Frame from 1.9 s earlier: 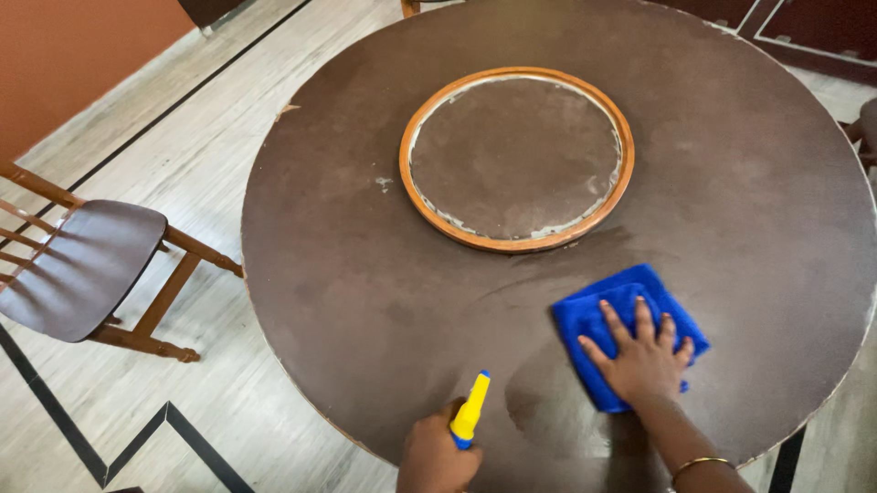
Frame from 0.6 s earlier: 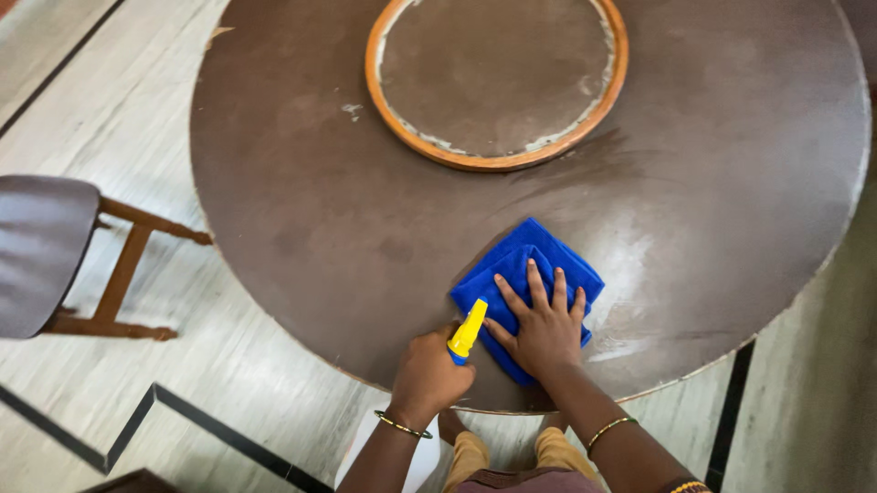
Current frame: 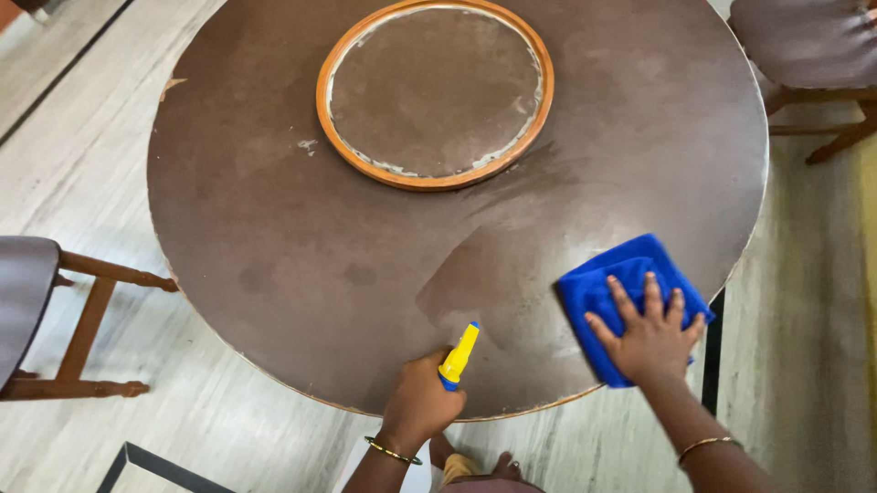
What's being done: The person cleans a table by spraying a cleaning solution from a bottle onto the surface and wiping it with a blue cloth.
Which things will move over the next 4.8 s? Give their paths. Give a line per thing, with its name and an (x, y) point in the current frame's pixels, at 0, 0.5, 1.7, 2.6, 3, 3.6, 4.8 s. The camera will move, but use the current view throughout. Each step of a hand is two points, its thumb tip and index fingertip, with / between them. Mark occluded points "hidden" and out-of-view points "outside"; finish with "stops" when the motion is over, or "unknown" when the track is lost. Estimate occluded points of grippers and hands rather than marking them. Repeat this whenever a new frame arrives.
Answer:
blue cloth: (633, 307) (635, 321) (565, 380) (490, 392) (617, 370) (543, 390) (549, 380)
spray bottle with yellow and blue nozzle: (456, 363) (479, 402) (416, 398) (404, 417) (414, 419) (427, 424) (376, 396)
left hand: (456, 388)/(456, 357) (481, 430)/(476, 394) (410, 427)/(417, 392) (402, 443)/(410, 411) (402, 449)/(419, 407) (415, 455)/(426, 418) (364, 423)/(370, 403)
right hand: (589, 321)/(613, 277) (587, 346)/(606, 296) (545, 428)/(533, 372) (474, 441)/(447, 389) (620, 412)/(595, 364) (518, 413)/(500, 380) (517, 440)/(522, 356)

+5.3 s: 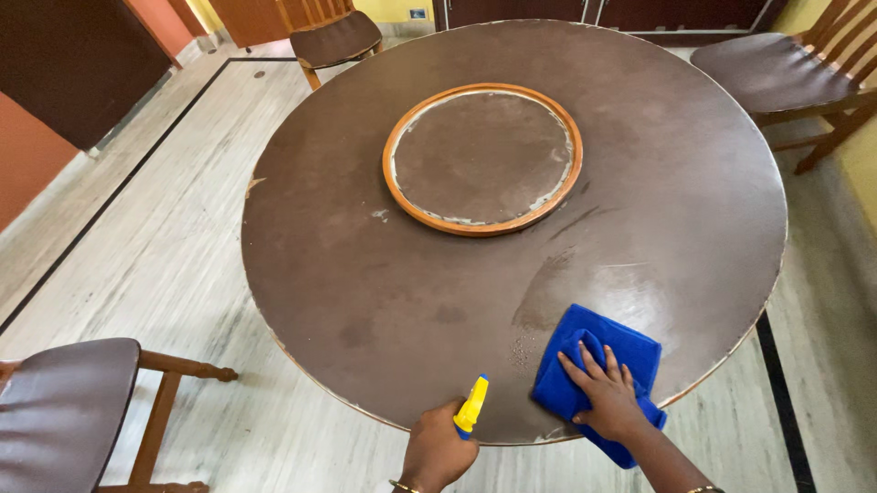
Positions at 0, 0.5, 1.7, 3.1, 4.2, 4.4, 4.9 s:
blue cloth: (598, 378) (486, 380) (487, 424) (566, 392) (501, 342) (539, 317) (570, 287)
spray bottle with yellow and blue nozzle: (470, 411) (417, 416) (405, 418) (397, 419) (393, 414) (395, 409) (398, 405)
left hand: (467, 438)/(470, 409) (412, 439)/(416, 407) (401, 443)/(406, 413) (391, 446)/(397, 419) (393, 440)/(393, 403) (397, 435)/(395, 399) (400, 404)/(394, 390)
right hand: (579, 424)/(560, 355) (477, 430)/(446, 372) (504, 456)/(456, 444) (566, 446)/(529, 390) (476, 366)/(472, 328) (512, 334)/(514, 299) (531, 297)/(543, 263)

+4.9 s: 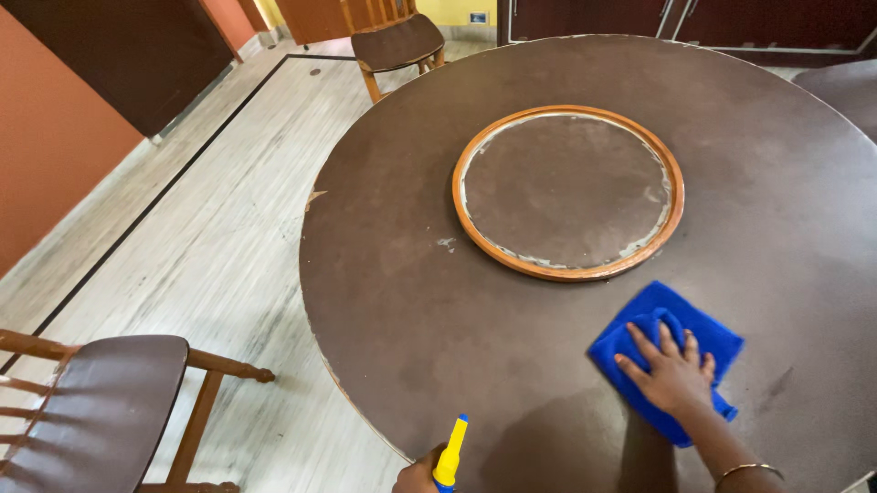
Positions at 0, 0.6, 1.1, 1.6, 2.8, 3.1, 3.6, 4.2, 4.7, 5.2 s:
blue cloth: (666, 357) (606, 361) (710, 296) (653, 306) (655, 361) (626, 357) (536, 348) (480, 376) (580, 347) (493, 399)
spray bottle with yellow and blue nozzle: (448, 461) (438, 447) (454, 440) (465, 425) (499, 386) (481, 397) (428, 416) (404, 415) (407, 421) (401, 428)
left hand: (451, 461)/(444, 442) (443, 448)/(436, 429) (466, 431)/(460, 414) (470, 420)/(466, 404) (491, 408)/(495, 389) (477, 423)/(478, 396) (429, 443)/(426, 409) (404, 445)/(400, 404) (407, 451)/(407, 415) (400, 456)/(402, 419)
right hand: (616, 362)/(631, 323) (573, 374)/(573, 335) (667, 291)/(685, 262) (592, 306)/(615, 275) (602, 379)/(625, 341) (574, 380)/(593, 341) (498, 380)/(503, 340) (459, 425)/(456, 378) (546, 365)/(564, 320) (477, 452)/(464, 396)

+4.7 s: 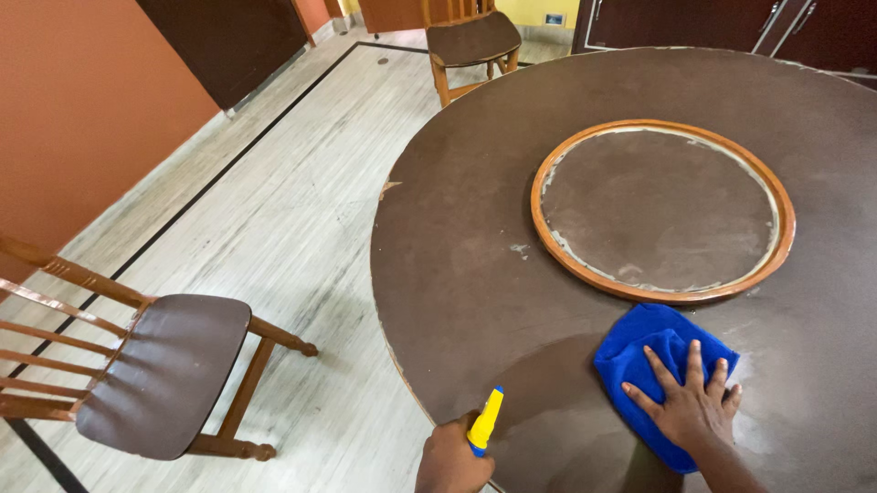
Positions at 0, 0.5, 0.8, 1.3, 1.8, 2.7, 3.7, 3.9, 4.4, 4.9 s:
blue cloth: (665, 378) (567, 417) (523, 430) (627, 392) (591, 429) (605, 345) (522, 332) (581, 325) (584, 333) (482, 352)
spray bottle with yellow and blue nozzle: (484, 426) (477, 431) (469, 423) (466, 423) (469, 425) (444, 425) (407, 404) (404, 404) (411, 402) (402, 380)
left hand: (483, 456)/(483, 419) (476, 460)/(477, 422) (470, 451)/(471, 414) (464, 449)/(465, 418) (466, 452)/(468, 423) (441, 450)/(447, 413) (399, 427)/(407, 392) (397, 426)/(406, 391) (401, 422)/(414, 391) (394, 400)/(406, 370)
right hand: (624, 391)/(648, 347) (544, 467)/(537, 409) (505, 482)/(499, 432) (605, 420)/(615, 368) (573, 482)/(567, 426) (569, 350)/(595, 313) (493, 347)/(513, 309) (545, 327)/(575, 292) (546, 338)/(574, 305) (454, 384)/(465, 338)

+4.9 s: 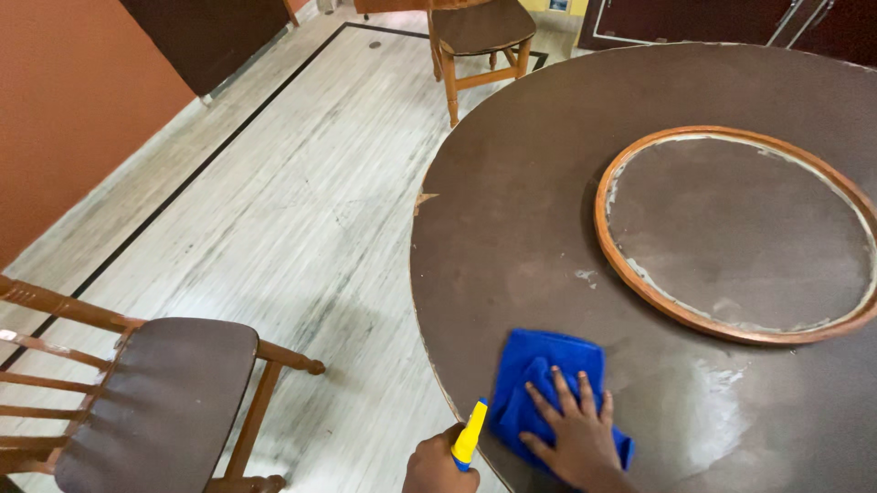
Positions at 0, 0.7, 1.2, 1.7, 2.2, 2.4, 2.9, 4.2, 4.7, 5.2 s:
blue cloth: (552, 401) (639, 367) (670, 370) (670, 369) (610, 334) (579, 321) (512, 329) (620, 348) (533, 382) (516, 417)
spray bottle with yellow and blue nozzle: (467, 441) (471, 426) (508, 402) (517, 401) (481, 419) (467, 423) (443, 446) (458, 446) (453, 458) (464, 452)
left hand: (464, 468)/(468, 427) (471, 453)/(473, 416) (505, 427)/(506, 396) (515, 430)/(511, 396) (483, 448)/(477, 411) (472, 452)/(462, 407) (444, 445)/(438, 427) (462, 476)/(457, 432) (460, 489)/(449, 437) (464, 484)/(458, 433)
right hand: (524, 440)/(529, 384) (607, 389)/(624, 339) (631, 382)/(660, 342) (628, 382)/(655, 340) (575, 349)/(594, 309) (544, 340)/(561, 300) (482, 360)/(489, 316) (585, 372)/(604, 329) (510, 426)/(514, 375) (513, 470)/(506, 412)

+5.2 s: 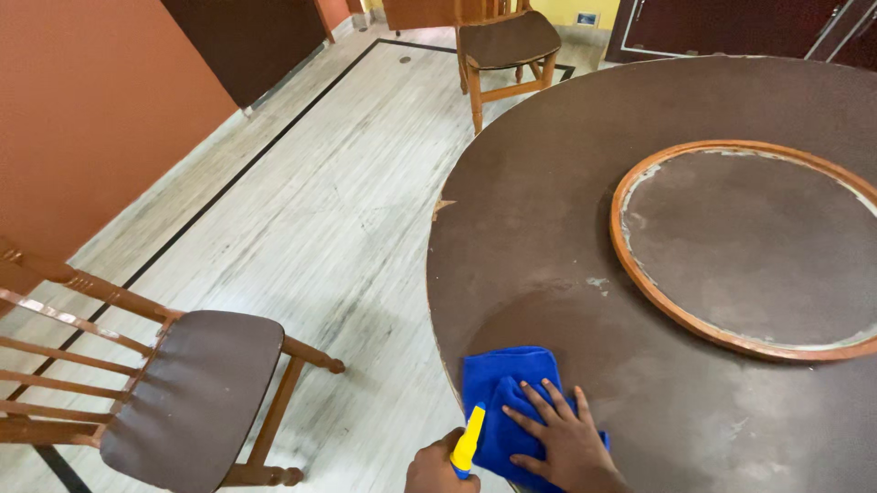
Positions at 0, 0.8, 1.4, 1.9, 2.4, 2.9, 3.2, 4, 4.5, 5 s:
blue cloth: (518, 414) (657, 364) (586, 396) (526, 418) (624, 432) outside (609, 444) outside outside (507, 424)
spray bottle with yellow and blue nozzle: (467, 446) (468, 435) (482, 419) (470, 401) (451, 381) (430, 397) (415, 408) (408, 438) (412, 470) (351, 430)
left hand: (465, 476)/(462, 429) (467, 461)/(468, 420) (485, 446)/(482, 403) (466, 424)/(473, 387) (445, 402)/(458, 367) (419, 421)/(436, 387) (403, 430)/(422, 400) (399, 467)/(416, 425) outside/(422, 452) (341, 457)/(358, 413)
right hand: (513, 464)/(509, 409) (633, 387)/(650, 342) (564, 445)/(570, 391) (520, 452)/(512, 433) (599, 461)/(624, 418) outside/(709, 481) (560, 454)/(599, 421) outside outside (483, 478)/(474, 410)

